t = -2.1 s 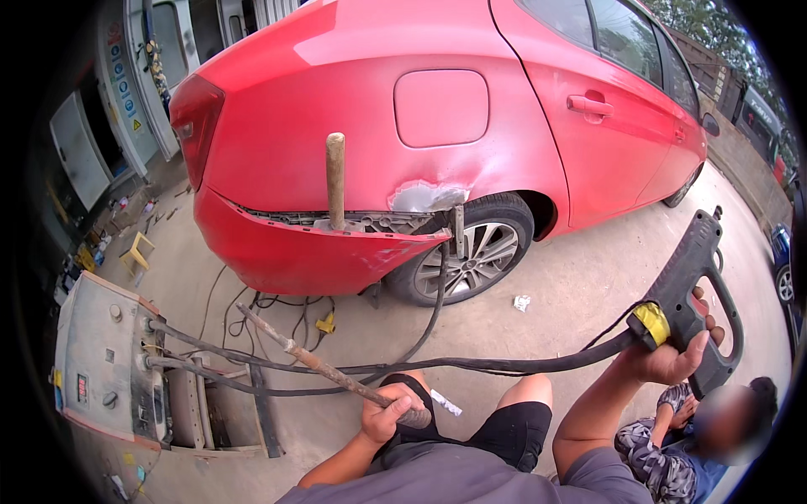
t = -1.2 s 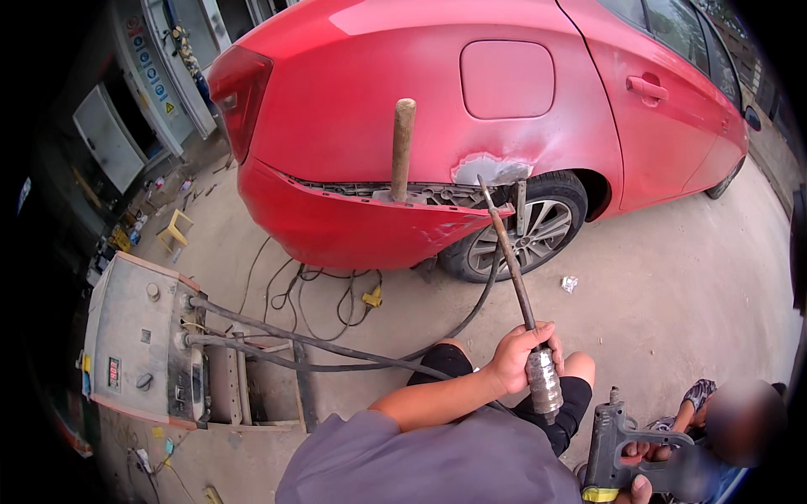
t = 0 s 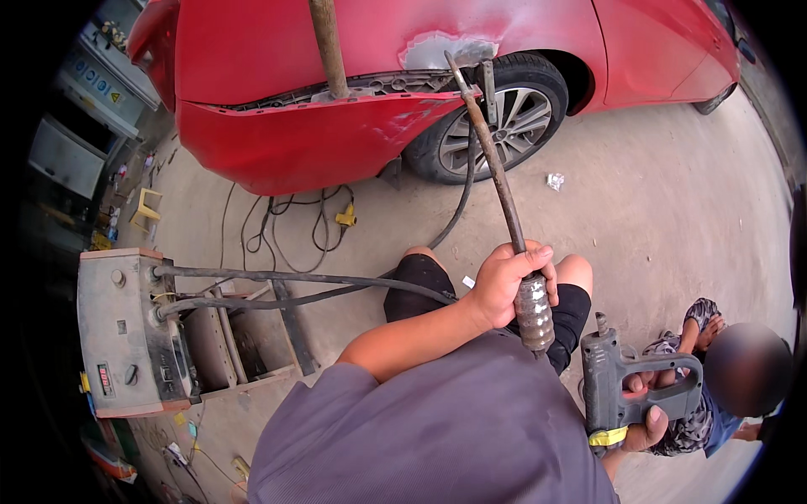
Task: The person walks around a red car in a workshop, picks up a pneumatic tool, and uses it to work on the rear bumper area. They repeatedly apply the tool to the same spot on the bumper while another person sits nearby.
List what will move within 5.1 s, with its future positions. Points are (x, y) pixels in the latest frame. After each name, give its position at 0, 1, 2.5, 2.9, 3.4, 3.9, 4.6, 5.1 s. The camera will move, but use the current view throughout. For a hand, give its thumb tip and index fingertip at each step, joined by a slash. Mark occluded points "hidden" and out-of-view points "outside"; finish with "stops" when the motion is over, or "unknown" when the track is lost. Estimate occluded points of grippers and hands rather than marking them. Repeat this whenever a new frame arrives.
metal slide hammer dent puller: (513, 224) (513, 190) (529, 188) (527, 182) (523, 176) (520, 176) (506, 175) (502, 169)
black spot welding gun with yellow tape: (620, 382) (609, 371) (609, 393) (606, 397) (605, 401) (602, 404) (602, 393) (612, 396)
left hand: (544, 250)/(545, 273) (530, 180)/(538, 204) (532, 159)/(544, 182) (535, 163)/(548, 183) (535, 161)/(547, 180) (534, 161)/(543, 186) (536, 168)/(547, 187) (515, 150)/(538, 172)
right hand: (655, 411)/(670, 357) (646, 412)/(667, 348) (629, 443)/(667, 377) (612, 452)/(667, 398) (622, 451)/(668, 397) (614, 469)/(665, 408) (616, 453)/(663, 390) (631, 452)/(678, 394)

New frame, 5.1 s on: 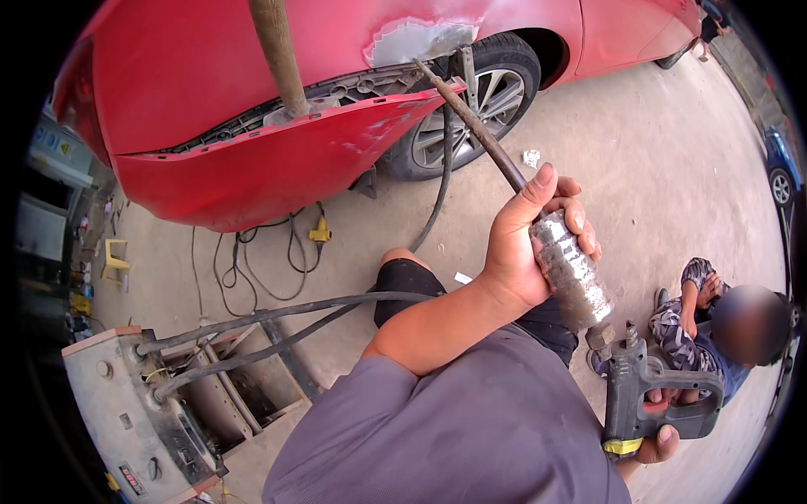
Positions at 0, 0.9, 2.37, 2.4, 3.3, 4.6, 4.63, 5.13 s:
metal slide hammer dent puller: (522, 189) (512, 223) (534, 218) (532, 216) (538, 211) (528, 208) (526, 203) (513, 217)
black spot welding gun with yellow tape: (641, 391) (640, 380) (619, 399) (619, 397) (621, 408) (640, 391) (639, 390) (635, 379)
left hand: (537, 166)/(563, 188) (497, 199)/(528, 231) (504, 176)/(542, 206) (503, 175)/(541, 205) (509, 177)/(549, 208) (513, 177)/(552, 203) (507, 169)/(547, 194) (493, 198)/(538, 209)
right hand: (665, 439)/(699, 379) (659, 423)/(688, 369) (644, 439)/(675, 387) (644, 438)/(674, 386) (647, 448)/(672, 394) (654, 444)/(687, 388) (654, 444)/(687, 387) (659, 428)/(688, 362)

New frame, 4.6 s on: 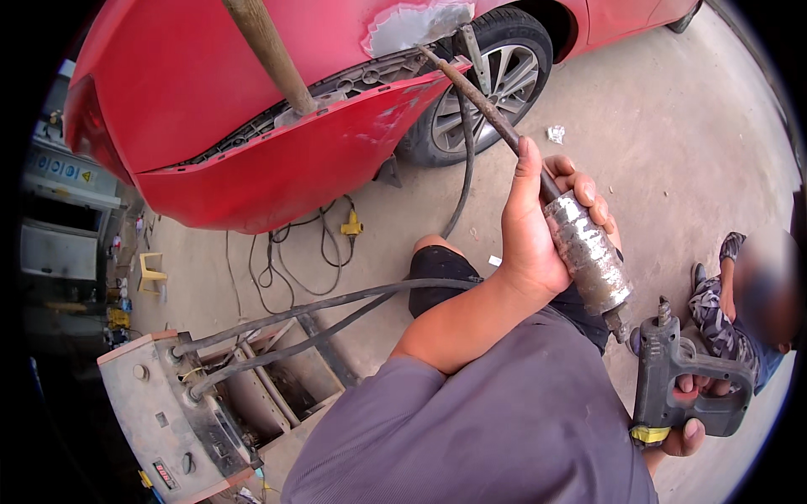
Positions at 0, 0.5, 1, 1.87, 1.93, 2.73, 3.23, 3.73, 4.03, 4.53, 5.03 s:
metal slide hammer dent puller: (540, 178) (527, 193) (528, 192) (526, 196) (527, 198) (519, 200) (531, 203) (542, 194) (543, 194) (539, 186) (533, 181)
black spot welding gun with yellow tape: (673, 377) (669, 365) (671, 359) (667, 356) (667, 359) (663, 362) (654, 378) (651, 388) stops
left hand: (515, 144)/(561, 166) (506, 175)/(553, 183) (513, 168)/(549, 187) (518, 176)/(543, 205) (517, 178)/(542, 206) (500, 175)/(534, 202) (502, 165)/(539, 192) (518, 160)/(555, 185) (518, 160)/(554, 183) (522, 154)/(554, 182) (514, 151)/(546, 177)
right hand: (686, 438)/(723, 374) (692, 420)/(724, 345) (696, 411)/(725, 338) (689, 410)/(721, 339) (691, 411)/(722, 340) (687, 416)/(724, 343) (673, 430)/(711, 375) (664, 445)/(705, 389) (668, 443)/(708, 388) (672, 440)/(713, 382) (664, 446)/(716, 386)

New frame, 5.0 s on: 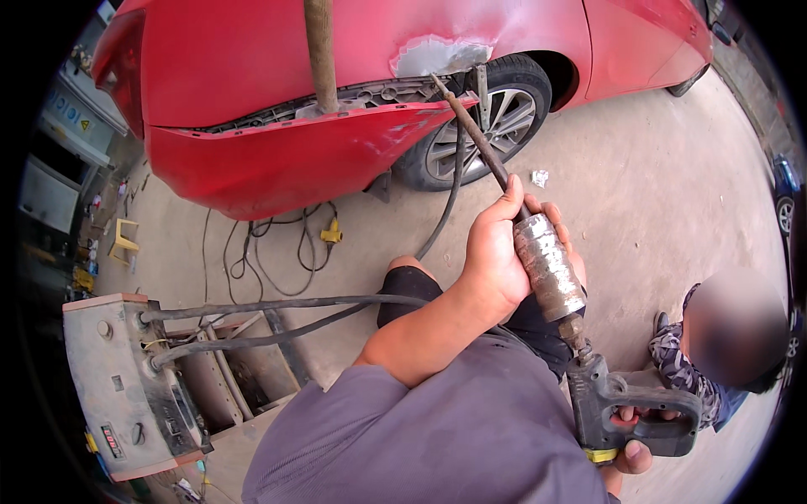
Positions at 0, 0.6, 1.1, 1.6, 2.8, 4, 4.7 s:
metal slide hammer dent puller: (517, 204) (515, 205) (513, 201) (525, 198) (472, 215) (518, 213) (527, 208)
black spot welding gun with yellow tape: (613, 406) (618, 415) (619, 411) (631, 403) (626, 372) (619, 385) (618, 400)
left hand: (505, 177)/(529, 202) (496, 180)/(527, 204) (500, 182)/(528, 207) (504, 168)/(542, 189) (462, 214)/(499, 216) (493, 186)/(522, 199) (508, 186)/(535, 195)
right hand: (624, 457)/(674, 401) (633, 459)/(677, 399) (638, 457)/(682, 401) (647, 443)/(689, 386) (641, 422)/(682, 368) (632, 436)/(669, 377) (639, 439)/(667, 393)

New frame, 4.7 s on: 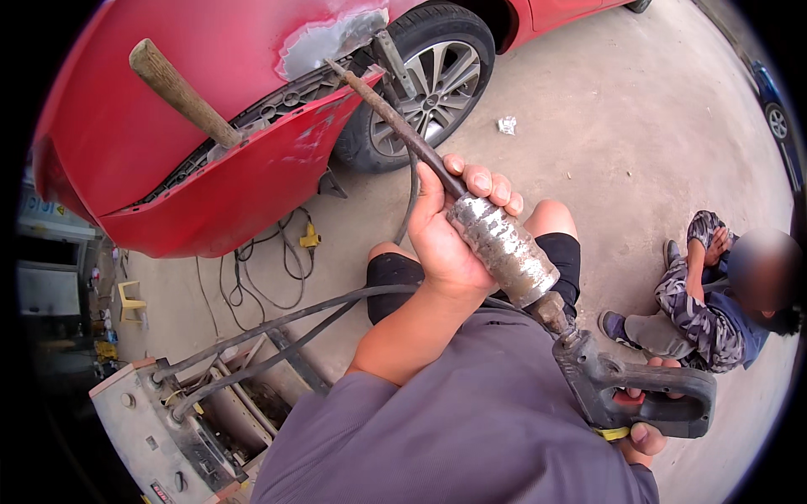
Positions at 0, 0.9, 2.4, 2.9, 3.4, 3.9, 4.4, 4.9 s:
metal slide hammer dent puller: (453, 186) (450, 187) (424, 197) (415, 202) (419, 196) (416, 183) (434, 190) (444, 183)
black spot welding gun with yellow tape: (613, 384) (608, 387) (615, 351) (619, 352) (617, 354) (615, 355) (611, 364) (608, 367)
left hand: (424, 166)/(457, 168) (414, 167)/(449, 173) (421, 187)/(447, 201) (399, 198)/(434, 223) (402, 194)/(437, 219) (400, 182)/(439, 209) (401, 172)/(444, 199) (405, 156)/(453, 180)
right hand: (638, 431)/(672, 371) (636, 440)/(652, 372) (640, 403)/(676, 338) (642, 404)/(682, 337) (641, 408)/(680, 345) (643, 401)/(684, 342) (632, 419)/(674, 360) (624, 419)/(663, 365)

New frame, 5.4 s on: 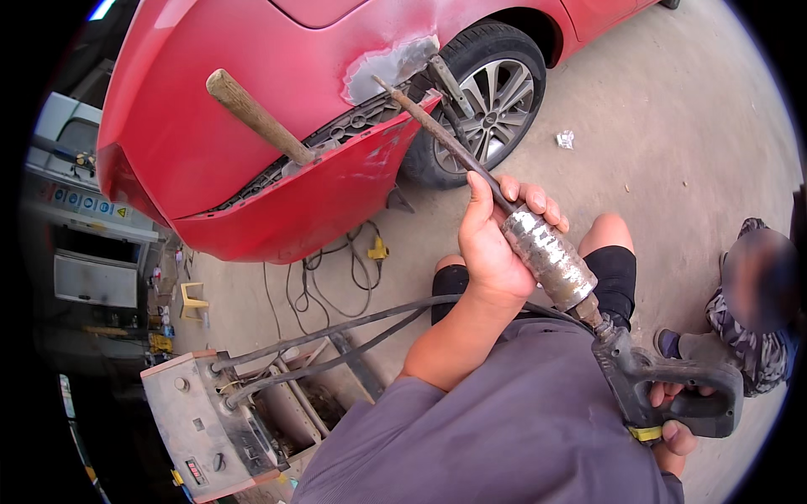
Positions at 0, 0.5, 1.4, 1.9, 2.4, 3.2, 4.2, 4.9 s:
metal slide hammer dent puller: (497, 195) (493, 192) (488, 203) (455, 214) (460, 210) (502, 199) (496, 194) (457, 221)
black spot welding gun with yellow tape: (648, 381) (648, 383) (667, 374) (655, 361) (656, 366) (647, 382) (645, 385) (650, 369)
left hand: (465, 177)/(508, 197) (462, 173)/(509, 193) (464, 186)/(507, 197) (447, 213)/(474, 240) (448, 212)/(474, 238) (473, 176)/(510, 199) (453, 165)/(502, 183) (446, 215)/(465, 246)
right hand: (667, 434)/(702, 374) (669, 428)/(707, 367) (678, 424)/(719, 366) (669, 418)/(709, 355) (671, 420)/(717, 360) (657, 439)/(700, 378) (654, 439)/(698, 377) (658, 438)/(705, 381)

